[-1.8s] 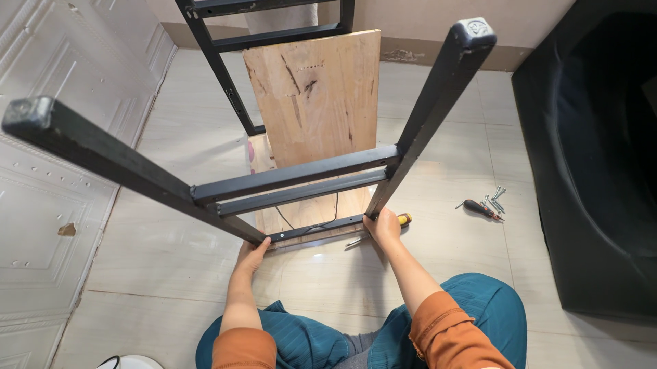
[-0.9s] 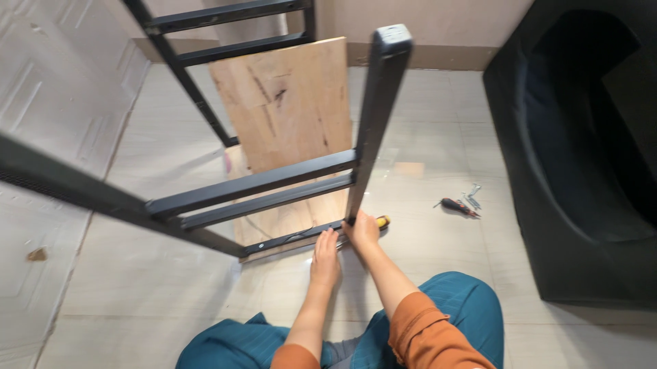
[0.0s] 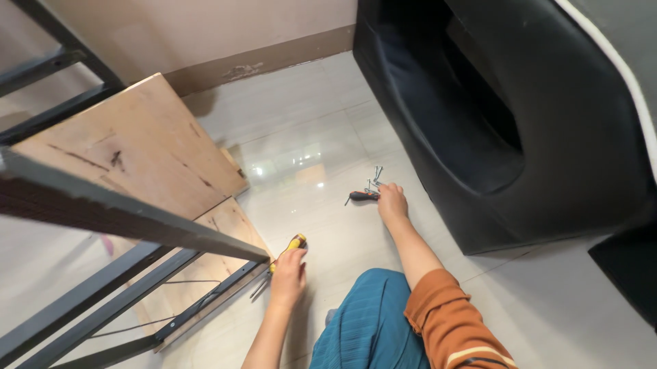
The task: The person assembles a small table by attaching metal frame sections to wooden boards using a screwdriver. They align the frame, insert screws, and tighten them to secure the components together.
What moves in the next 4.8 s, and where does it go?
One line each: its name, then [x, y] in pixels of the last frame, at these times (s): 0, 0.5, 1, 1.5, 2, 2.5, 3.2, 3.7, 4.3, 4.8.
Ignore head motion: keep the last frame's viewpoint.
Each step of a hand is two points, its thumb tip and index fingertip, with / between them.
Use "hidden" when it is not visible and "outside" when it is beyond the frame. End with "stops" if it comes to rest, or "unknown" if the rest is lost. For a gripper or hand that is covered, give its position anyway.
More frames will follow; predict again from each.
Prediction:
small metal screw: [347, 201] [347, 201] [348, 212] [268, 251] [238, 271] hidden hidden hidden hidden hidden
black metal leg frame: [113, 282] [113, 282] [113, 282] [113, 282] [113, 282] [158, 265] [165, 264] [167, 261] [176, 259] [165, 260]
left hand: [302, 266]/[303, 251] [342, 223]/[338, 208] [344, 216]/[342, 217] [270, 249]/[269, 249] [249, 267]/[250, 265] [258, 287]/[254, 264] [258, 284]/[254, 263] [257, 283]/[254, 262] [264, 271]/[257, 256] [259, 266]/[256, 261]
right hand: [379, 199]/[379, 191] [382, 206]/[387, 195] [379, 207]/[383, 192] [270, 244]/[270, 241] [247, 268]/[248, 262] [264, 258]/[263, 257] [268, 257]/[261, 254] [267, 254]/[267, 256] [263, 255]/[264, 255] [257, 261]/[261, 261]

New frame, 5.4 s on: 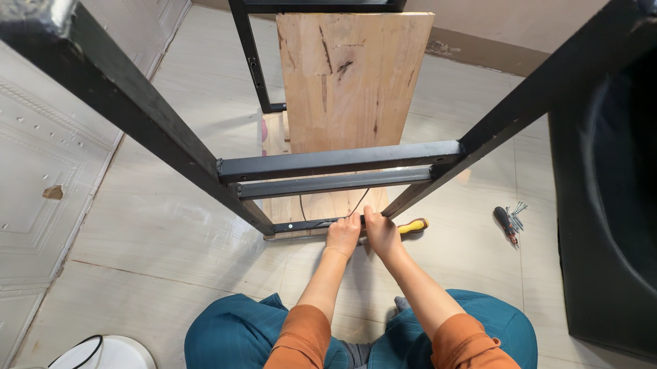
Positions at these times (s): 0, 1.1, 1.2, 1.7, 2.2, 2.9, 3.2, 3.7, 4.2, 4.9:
black metal leg frame: [337, 174] [337, 173] [337, 174] [336, 176] [335, 174] [335, 175] [334, 175] [321, 177] [317, 172] [313, 172]
right hand: [370, 221]/[371, 218] [365, 218]/[367, 220] [363, 218]/[366, 221] [363, 217]/[367, 219] [364, 218]/[364, 217] [367, 218]/[366, 217] [362, 218]/[370, 220] [382, 222]/[388, 202] [376, 215]/[380, 198] [375, 215]/[380, 201]

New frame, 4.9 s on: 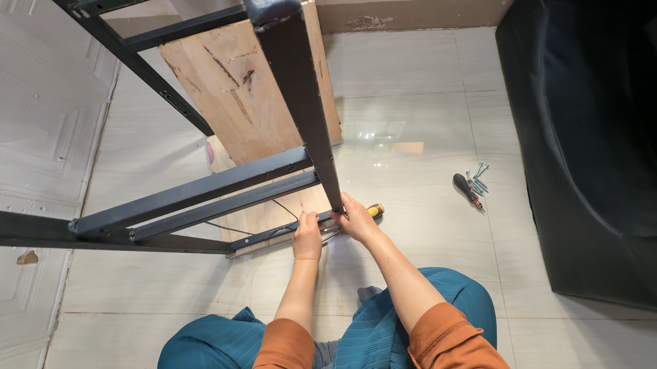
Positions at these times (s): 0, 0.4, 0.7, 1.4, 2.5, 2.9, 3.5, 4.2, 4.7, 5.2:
yellow-handled screwdriver: [371, 212] [371, 212] [371, 212] [371, 212] [371, 212] [371, 212] [371, 212] [371, 212] [371, 212] [352, 225]
left hand: [317, 220]/[316, 216] [317, 220]/[316, 218] [315, 222]/[315, 218] [314, 223]/[315, 220] [323, 216]/[318, 208] [319, 217]/[320, 208] [318, 221]/[319, 219] [321, 217]/[321, 214] [317, 220]/[318, 219] [304, 234]/[302, 229]
right hand: [330, 213]/[333, 199] [330, 213]/[334, 201] [331, 213]/[334, 200] [331, 213]/[335, 201] [328, 213]/[334, 201] [330, 214]/[334, 200] [330, 214]/[335, 201] [330, 214]/[335, 203] [331, 217]/[333, 202] [370, 228]/[369, 217]

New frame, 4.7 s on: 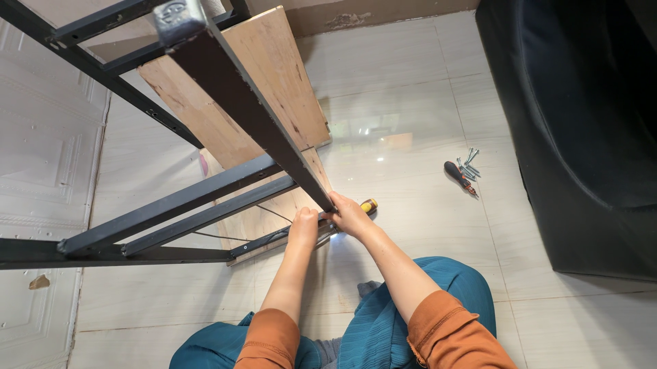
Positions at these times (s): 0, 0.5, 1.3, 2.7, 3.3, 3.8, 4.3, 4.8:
yellow-handled screwdriver: [363, 208] [346, 222] [304, 218] [306, 216] [302, 220] [301, 225] [300, 230] [307, 224]
left hand: [313, 219]/[314, 219] [301, 234]/[298, 230] [303, 235]/[303, 222] [322, 224]/[321, 213] [322, 227]/[322, 213] [321, 231]/[324, 214] stops
right hand: [324, 216]/[325, 200] [363, 223]/[362, 212] [313, 221]/[301, 214] [316, 214]/[304, 208] [307, 217]/[302, 215] [296, 213]/[299, 196] [297, 209]/[287, 200] [300, 207]/[312, 201]

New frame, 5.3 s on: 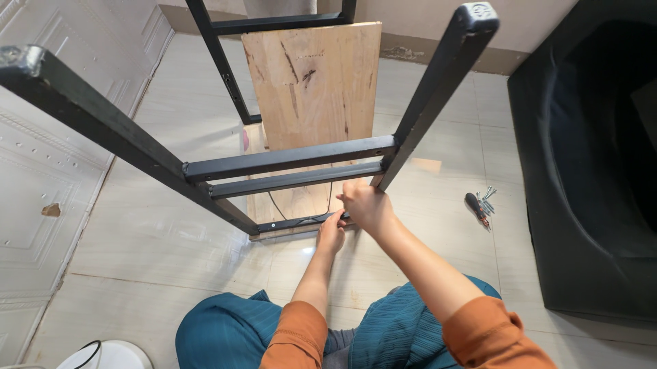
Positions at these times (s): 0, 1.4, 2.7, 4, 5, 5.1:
left hand: [337, 230]/[344, 210] [350, 206]/[346, 197] [351, 206]/[348, 202] [347, 204]/[349, 195] [349, 206]/[351, 199] [350, 206]/[350, 201]
right hand: [341, 196]/[355, 196] [357, 201]/[351, 196] [355, 203]/[357, 204] [353, 200]/[351, 200] [349, 208]/[347, 204] [355, 205]/[351, 199]

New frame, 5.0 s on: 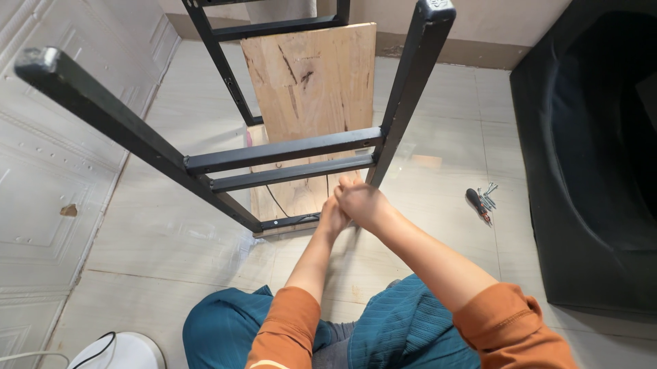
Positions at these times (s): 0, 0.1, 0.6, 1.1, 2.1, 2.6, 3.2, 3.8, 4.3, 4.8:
left hand: [350, 200]/[352, 194] [351, 200]/[351, 195] [348, 200]/[349, 186] [349, 203]/[352, 196] [349, 200]/[349, 183] [356, 200]/[353, 174] [358, 198]/[359, 190] [284, 220]/[281, 208] [279, 214]/[278, 204] [282, 213]/[276, 202]
right hand: [349, 202]/[347, 197] [355, 199]/[350, 193] [357, 192]/[355, 187] [358, 200]/[353, 193] [355, 194]/[354, 190] [355, 195]/[357, 191] [350, 192]/[353, 191] [284, 219]/[268, 212] [277, 215]/[261, 205] [280, 214]/[262, 205]

